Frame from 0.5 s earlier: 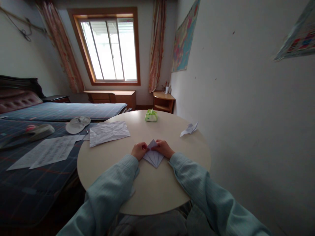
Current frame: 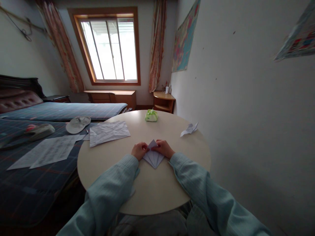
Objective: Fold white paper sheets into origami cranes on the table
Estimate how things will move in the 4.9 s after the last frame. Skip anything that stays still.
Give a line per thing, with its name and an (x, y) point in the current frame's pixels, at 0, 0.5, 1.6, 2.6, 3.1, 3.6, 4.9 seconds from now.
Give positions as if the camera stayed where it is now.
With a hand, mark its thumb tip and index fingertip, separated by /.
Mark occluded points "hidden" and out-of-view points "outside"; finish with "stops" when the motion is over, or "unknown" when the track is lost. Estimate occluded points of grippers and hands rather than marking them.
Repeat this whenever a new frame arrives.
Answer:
left hand: (148, 149)/(148, 149) (150, 147)/(149, 149) (152, 145)/(153, 146) (151, 144)/(153, 144) (144, 147)/(146, 148) (143, 147)/(150, 147) (149, 150)/(151, 147)
right hand: (152, 149)/(153, 150) (151, 147)/(153, 149) (150, 149)/(150, 150) (150, 149)/(149, 149) (153, 147)/(153, 148) (157, 145)/(153, 146) (157, 144)/(157, 139)

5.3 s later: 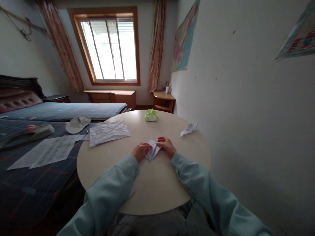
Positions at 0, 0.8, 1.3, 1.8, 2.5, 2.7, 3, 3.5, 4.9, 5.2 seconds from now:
partly folded white origami paper: (153, 150) (148, 138) (150, 145) (153, 151) (154, 151) (155, 152) (154, 152) (154, 151) (152, 145) (152, 145)
left hand: (149, 149)/(153, 148) (144, 142)/(146, 135) (146, 140)/(143, 135) (146, 150)/(154, 146) (155, 159)/(156, 148) (156, 156)/(156, 152) (153, 164)/(157, 150) (155, 156)/(153, 155) (156, 156)/(157, 145) (156, 156)/(155, 145)
right hand: (156, 144)/(158, 139) (154, 141)/(155, 138) (155, 140)/(153, 140) (157, 145)/(155, 141) (156, 145)/(153, 145) (156, 145)/(153, 145) (156, 145)/(153, 145) (156, 145)/(153, 145) (159, 145)/(155, 143) (157, 142)/(157, 142)

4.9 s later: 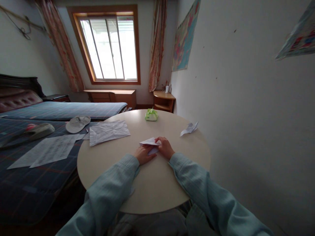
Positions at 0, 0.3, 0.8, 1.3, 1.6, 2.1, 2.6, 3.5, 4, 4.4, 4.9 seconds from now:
partly folded white origami paper: (152, 145) (151, 144) (150, 143) (150, 145) (148, 143) (147, 142) (147, 142) (148, 145) (147, 144) (146, 148) (145, 147)
left hand: (155, 156)/(157, 145) (156, 155)/(155, 144) (154, 151)/(153, 144) (150, 152)/(153, 144) (151, 153)/(152, 145) (153, 152)/(150, 149) (151, 151)/(150, 151) (150, 148)/(151, 147) stops
right hand: (158, 145)/(155, 143) (157, 142)/(157, 141) (157, 144)/(158, 142) (155, 140)/(159, 138) (154, 140)/(157, 136) (153, 143)/(155, 137) (155, 141)/(156, 137) (150, 149)/(150, 141) (150, 155)/(149, 139) (149, 158)/(147, 140) (149, 158)/(147, 140)

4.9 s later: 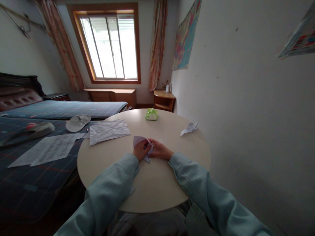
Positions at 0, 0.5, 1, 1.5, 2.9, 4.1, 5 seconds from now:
right hand: (149, 157)/(147, 140) (149, 158)/(147, 140) (149, 157)/(147, 139) (149, 157)/(147, 140) (149, 157)/(147, 140) (151, 148)/(148, 142) (151, 150)/(148, 142)

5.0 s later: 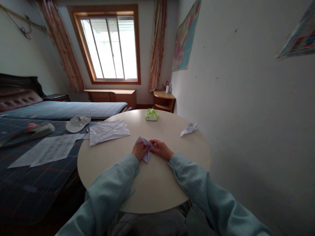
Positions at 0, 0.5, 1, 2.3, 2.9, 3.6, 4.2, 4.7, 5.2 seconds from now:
left hand: (149, 146)/(148, 146) (149, 146)/(148, 147) (149, 147)/(151, 145) (149, 148)/(150, 145) (152, 147)/(149, 136) (148, 144)/(147, 138) (148, 148)/(147, 146) (147, 146)/(145, 146) (148, 145)/(145, 148)
right hand: (151, 150)/(148, 143) (151, 150)/(148, 143) (152, 149)/(150, 142) (153, 145)/(152, 146) (152, 147)/(151, 148) (154, 144)/(154, 145) (152, 146)/(154, 148) stops

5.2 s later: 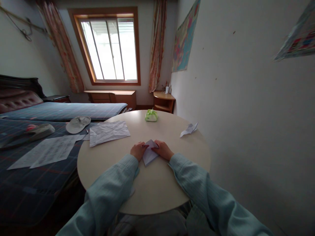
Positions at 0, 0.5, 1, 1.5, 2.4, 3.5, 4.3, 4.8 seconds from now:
partly folded white origami paper: (150, 152) (150, 151) (151, 150) (153, 149) (154, 148) (155, 148) (154, 152) (154, 153)
left hand: (148, 145)/(145, 149) (147, 147)/(145, 147) (148, 149)/(147, 148) (148, 149)/(153, 147) (153, 148)/(154, 148) (155, 156)/(154, 149) (148, 149)/(148, 149) (151, 146)/(147, 151)
right hand: (152, 149)/(155, 148) (152, 147)/(154, 147) (153, 147)/(153, 145) (155, 145)/(155, 144) (156, 144)/(155, 145) (157, 145)/(156, 142) (154, 148)/(152, 145) (152, 151)/(151, 148)

